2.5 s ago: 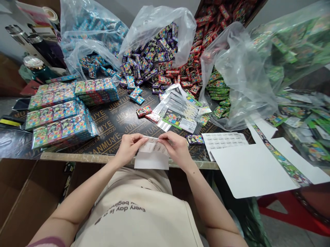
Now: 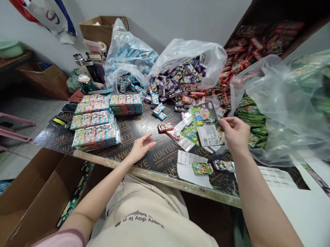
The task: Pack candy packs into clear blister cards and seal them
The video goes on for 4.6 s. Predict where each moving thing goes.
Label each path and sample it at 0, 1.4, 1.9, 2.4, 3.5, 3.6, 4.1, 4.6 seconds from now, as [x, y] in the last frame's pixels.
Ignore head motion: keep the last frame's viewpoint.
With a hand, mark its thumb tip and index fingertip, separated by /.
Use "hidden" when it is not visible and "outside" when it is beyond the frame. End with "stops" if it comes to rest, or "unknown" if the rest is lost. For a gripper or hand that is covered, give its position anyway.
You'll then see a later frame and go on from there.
clear printed packaging sleeve: [207, 126] [153, 151] [159, 146] [167, 156] [163, 160] [163, 160] [148, 139] [142, 148]
left hand: [156, 144]/[154, 135] [152, 153]/[145, 160] [154, 153]/[153, 152] [162, 152]/[165, 149] [160, 155]/[161, 156] [160, 155]/[161, 156] [132, 136]/[131, 133] [155, 160]/[159, 142]

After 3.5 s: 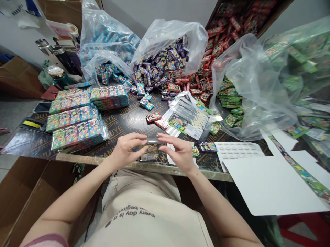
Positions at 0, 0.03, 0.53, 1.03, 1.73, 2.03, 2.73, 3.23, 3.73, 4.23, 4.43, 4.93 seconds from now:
clear printed packaging sleeve: [150, 150] [150, 150] [135, 131] [132, 141] [132, 139] [129, 137] [125, 137] [129, 137] [131, 137] [132, 140] [130, 140] [133, 142]
blue candy pack: hidden hidden hidden hidden hidden [139, 96] [147, 132] [153, 136] [146, 135] hidden hidden hidden
purple candy pack: hidden hidden hidden hidden hidden hidden [142, 98] [142, 98] [142, 98] [142, 95] [140, 120] [160, 135]
left hand: [147, 146]/[148, 146] [147, 146]/[148, 147] [117, 129]/[116, 127] [146, 150]/[148, 132] [145, 147]/[147, 131] [145, 145]/[146, 129] [146, 135]/[144, 132] [138, 147]/[139, 123] [140, 147]/[138, 121] [141, 139]/[139, 126] [135, 121]/[141, 127] [148, 146]/[147, 133]
right hand: [159, 145]/[157, 141] [160, 147]/[157, 141] [161, 114]/[163, 107] [133, 91]/[130, 89] [129, 86]/[128, 85] [145, 96]/[140, 96] [149, 140]/[151, 122] [153, 144]/[154, 129] [148, 131]/[146, 121] [143, 102]/[142, 88] [142, 125]/[143, 113] [159, 145]/[162, 126]

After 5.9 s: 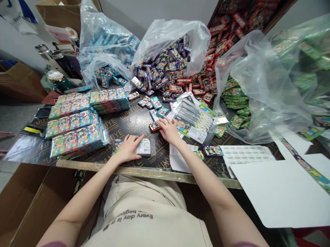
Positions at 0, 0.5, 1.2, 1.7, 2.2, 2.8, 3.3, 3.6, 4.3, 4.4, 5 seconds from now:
clear printed packaging sleeve: [134, 147] [130, 147] [137, 146] [137, 145] [139, 146] [133, 147] [136, 146] [138, 146] [151, 151] stops
red candy pack: [156, 126] [149, 143] [157, 147] hidden hidden hidden hidden hidden hidden hidden hidden
green candy pack: hidden hidden hidden [219, 125] [226, 128] [155, 154] [162, 142] [158, 144] hidden hidden hidden
left hand: [141, 157]/[144, 135] [150, 139]/[150, 142] [142, 155]/[143, 131] [145, 152]/[145, 131] [157, 150]/[153, 135] [160, 151]/[151, 155] [141, 156]/[145, 133] [145, 156]/[146, 130] [143, 132]/[144, 135] [145, 133]/[146, 134] [152, 134]/[150, 133]
right hand: [161, 128]/[156, 122] [151, 155]/[152, 133] [156, 158]/[159, 136] [208, 131]/[214, 119] [212, 140]/[230, 122] [158, 166]/[158, 141] [162, 150]/[162, 133] [159, 151]/[160, 129] [163, 128]/[168, 122] [163, 131]/[167, 124] [161, 133]/[162, 133]

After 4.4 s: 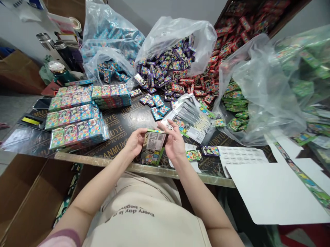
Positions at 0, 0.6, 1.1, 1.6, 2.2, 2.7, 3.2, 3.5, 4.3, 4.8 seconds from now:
clear printed packaging sleeve: [153, 147] [154, 147] [158, 150] [158, 150] [155, 150] [154, 148] [133, 134] [136, 136] [151, 150] [149, 150]
left hand: [148, 129]/[148, 130] [155, 130]/[152, 129] [157, 135]/[161, 136] [157, 135]/[160, 136] [153, 136]/[153, 138] [153, 134]/[156, 132] [135, 152]/[150, 141] [145, 146]/[155, 138] [154, 134]/[154, 132] [154, 135]/[152, 134]
right hand: [166, 128]/[169, 122] [163, 130]/[164, 130] [179, 135]/[176, 133] [179, 144]/[177, 146] [155, 134]/[160, 134] [158, 127]/[158, 122] [170, 144]/[169, 145] [170, 146]/[171, 145] [177, 141]/[179, 143] [159, 132]/[167, 126]

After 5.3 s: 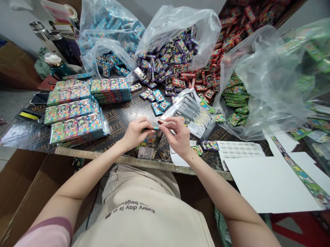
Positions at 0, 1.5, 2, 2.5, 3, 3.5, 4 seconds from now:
clear printed packaging sleeve: [149, 143] [131, 122] [120, 108] stops
clear printed packaging sleeve: [190, 126] [190, 126] [190, 126] [191, 120] [156, 138] [152, 156] [157, 147]
left hand: [154, 130]/[153, 131] [138, 128]/[146, 121] [133, 113]/[132, 107] [150, 127]/[149, 120] [157, 139]/[164, 132] [162, 152]/[164, 145] [153, 135]/[149, 144]
right hand: [161, 127]/[165, 120] [171, 123]/[172, 121] [186, 130]/[190, 118] [198, 124]/[196, 123] [166, 132]/[167, 121] [159, 148]/[157, 133] [157, 136]/[155, 131]

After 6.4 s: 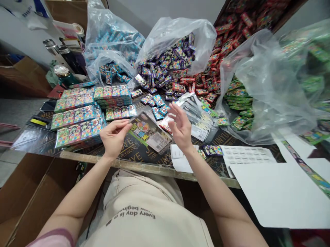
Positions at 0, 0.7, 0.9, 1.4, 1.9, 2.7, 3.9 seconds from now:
clear printed packaging sleeve: [149, 133] [135, 141] [132, 142] [131, 143] [131, 143] [136, 141] [133, 137]
blue candy pack: [164, 110] [164, 114] [166, 126] [160, 139] [159, 133] [155, 138] hidden
purple candy pack: [146, 99] [146, 99] [146, 99] [146, 99] [146, 99] [146, 99] [163, 124]
left hand: [130, 127]/[130, 126] [147, 150]/[155, 133] [146, 149]/[153, 132] [146, 147]/[147, 129] [146, 148]/[148, 129] [149, 150]/[150, 123] [148, 144]/[146, 119]
right hand: [166, 123]/[168, 107] [160, 123]/[164, 106] [163, 134]/[166, 117] [160, 144]/[158, 130] [161, 141]/[156, 124] [156, 148]/[154, 126] [159, 133]/[166, 112]

